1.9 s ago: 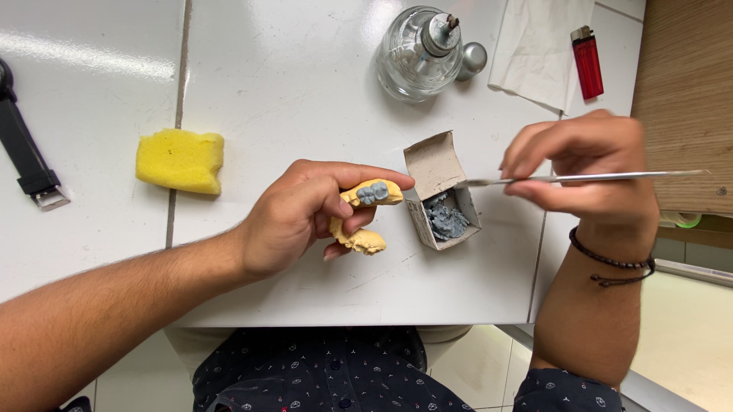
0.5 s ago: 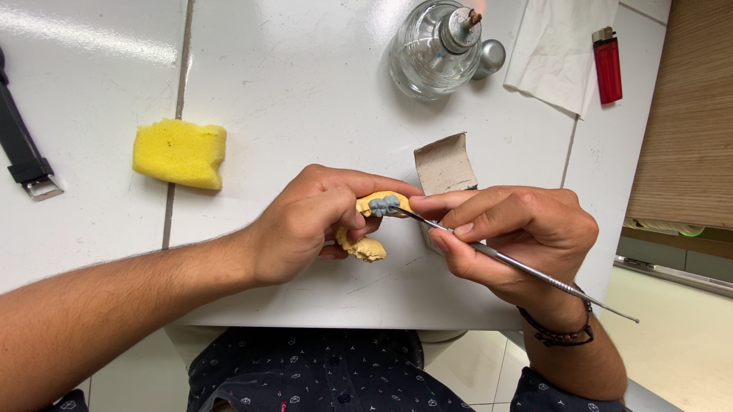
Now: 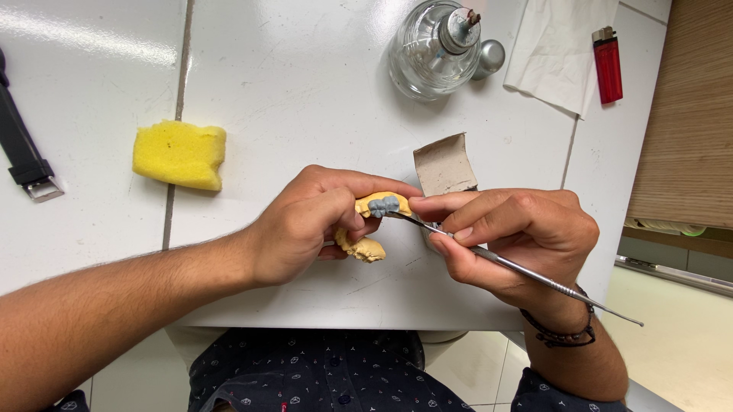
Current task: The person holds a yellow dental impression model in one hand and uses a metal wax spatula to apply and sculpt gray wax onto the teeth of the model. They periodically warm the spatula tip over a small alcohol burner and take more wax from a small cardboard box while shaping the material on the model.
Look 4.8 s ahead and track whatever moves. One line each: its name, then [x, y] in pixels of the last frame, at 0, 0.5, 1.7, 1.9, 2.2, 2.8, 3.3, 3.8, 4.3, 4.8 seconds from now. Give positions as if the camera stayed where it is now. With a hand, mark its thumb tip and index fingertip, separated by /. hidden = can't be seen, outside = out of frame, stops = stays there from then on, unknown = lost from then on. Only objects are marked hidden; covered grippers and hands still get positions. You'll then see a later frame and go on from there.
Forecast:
left hand: [349, 213]/[411, 203] [350, 214]/[413, 204] [351, 222]/[412, 206] [352, 221]/[413, 206] [351, 221]/[412, 206] [352, 220]/[412, 206] [348, 208]/[415, 202] [397, 227]/[417, 161] [398, 242]/[427, 171] [400, 241]/[422, 173]
right hand: [437, 229]/[466, 236] [438, 228]/[469, 235] [439, 230]/[468, 237] [440, 230]/[469, 237] [437, 230]/[467, 238] [439, 234]/[468, 241] [492, 188]/[517, 193] [544, 117]/[541, 113] [516, 119]/[523, 98] [512, 116]/[521, 95]

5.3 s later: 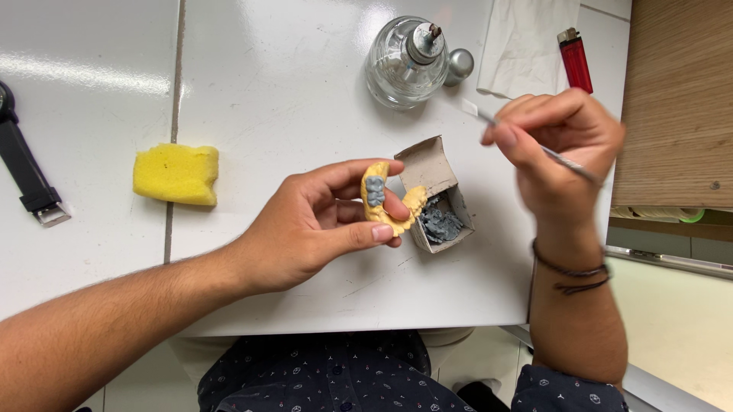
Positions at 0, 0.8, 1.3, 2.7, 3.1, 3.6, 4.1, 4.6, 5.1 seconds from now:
left hand: [382, 230]/[399, 166] [378, 227]/[393, 164] [386, 229]/[389, 172] [388, 220]/[371, 181] [389, 219]/[371, 182] [389, 220]/[372, 183] [391, 221]/[374, 183] [395, 234]/[386, 191] [395, 234]/[381, 192]
right hand: [499, 134]/[515, 132] [484, 200]/[510, 201] [550, 166]/[556, 162] [421, 223]/[435, 224] [422, 222]/[437, 224] [421, 224]/[437, 225] [424, 222]/[440, 221] [438, 217]/[458, 216] [423, 231]/[444, 236]

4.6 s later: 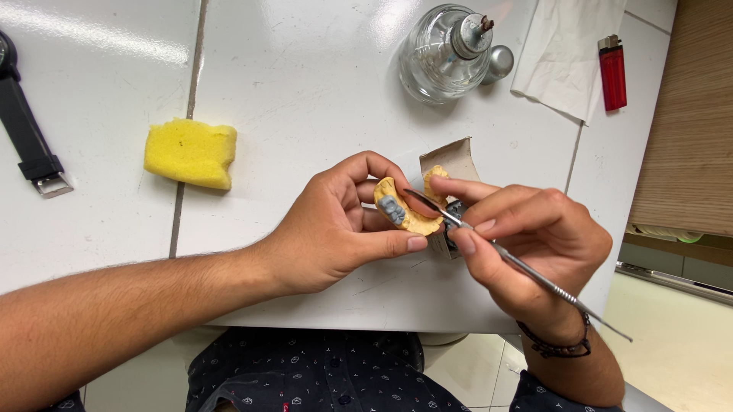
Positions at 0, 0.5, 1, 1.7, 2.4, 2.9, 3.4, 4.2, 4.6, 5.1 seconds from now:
left hand: [414, 238]/[407, 192] [412, 238]/[401, 193] [412, 237]/[404, 191] [414, 239]/[407, 191] [365, 226]/[417, 165] [353, 245]/[423, 189] [350, 231]/[412, 187] [356, 219]/[401, 194] stops
right hand: [463, 226]/[485, 227] [446, 238]/[468, 247] [441, 242]/[465, 249] [491, 211]/[513, 215] [506, 180]/[476, 167] [488, 213]/[477, 197] [449, 232]/[465, 224] [431, 236]/[453, 243] stops

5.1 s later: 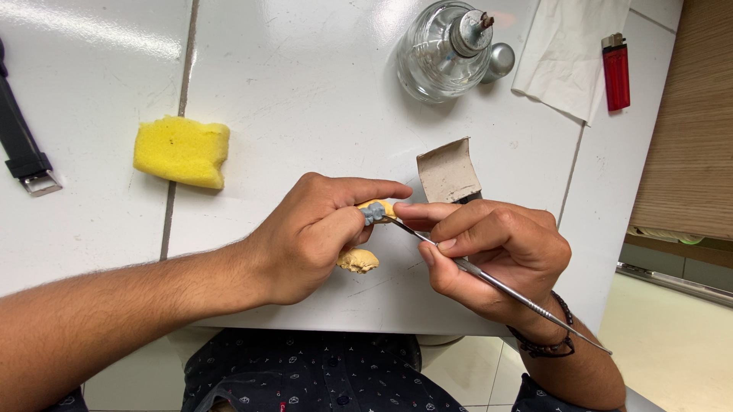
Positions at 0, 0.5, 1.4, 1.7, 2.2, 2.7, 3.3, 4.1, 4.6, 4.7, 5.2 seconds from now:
left hand: [352, 220]/[399, 197] [352, 221]/[399, 195] [354, 221]/[402, 198] [354, 221]/[401, 197] [349, 222]/[420, 219] [325, 246]/[381, 246] [401, 241]/[400, 159] [402, 245]/[406, 178] [372, 234]/[425, 187] [369, 236]/[423, 194] [407, 268]/[439, 186]
right hand: [426, 239]/[450, 248] [423, 237]/[447, 243] [424, 237]/[449, 244] [436, 237]/[459, 245] [505, 189]/[515, 182] [508, 185]/[511, 182] [494, 179]/[512, 184] [511, 133]/[524, 111] [500, 129]/[513, 94] stops

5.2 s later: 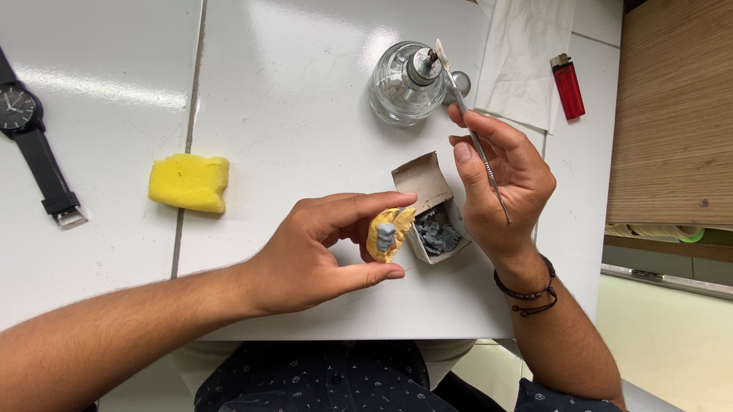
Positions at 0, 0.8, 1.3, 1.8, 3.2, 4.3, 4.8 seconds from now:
left hand: [393, 275]/[413, 198] [380, 239]/[386, 189] [390, 264]/[404, 196] [389, 282]/[415, 217] [392, 262]/[393, 205] [382, 240]/[379, 203] [363, 222]/[365, 195]
right hand: [462, 145]/[469, 116] [467, 251]/[478, 246] [452, 245]/[472, 246] [448, 245]/[472, 255] [465, 245]/[469, 232] [431, 246]/[451, 249] [409, 241]/[429, 250]

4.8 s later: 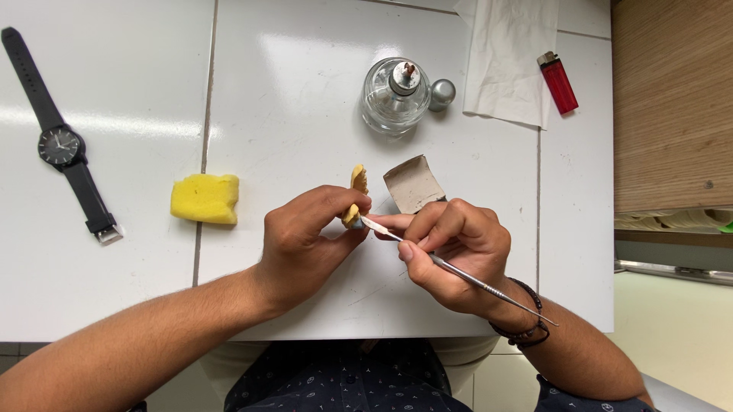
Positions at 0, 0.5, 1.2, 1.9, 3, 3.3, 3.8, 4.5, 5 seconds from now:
left hand: [366, 227]/[364, 201] [362, 225]/[361, 202] [363, 225]/[360, 202] [365, 227]/[360, 202] [371, 229]/[367, 201] [375, 236]/[368, 178] [378, 236]/[371, 167] [379, 236]/[373, 166] [366, 238]/[373, 164]
right hand: [408, 241]/[427, 249] [399, 243]/[420, 254] [396, 249]/[419, 257] [393, 254]/[416, 261] [423, 234]/[443, 241] [461, 173]/[468, 160] [468, 139]/[463, 117] [461, 132]/[457, 109] [471, 137]/[464, 109]

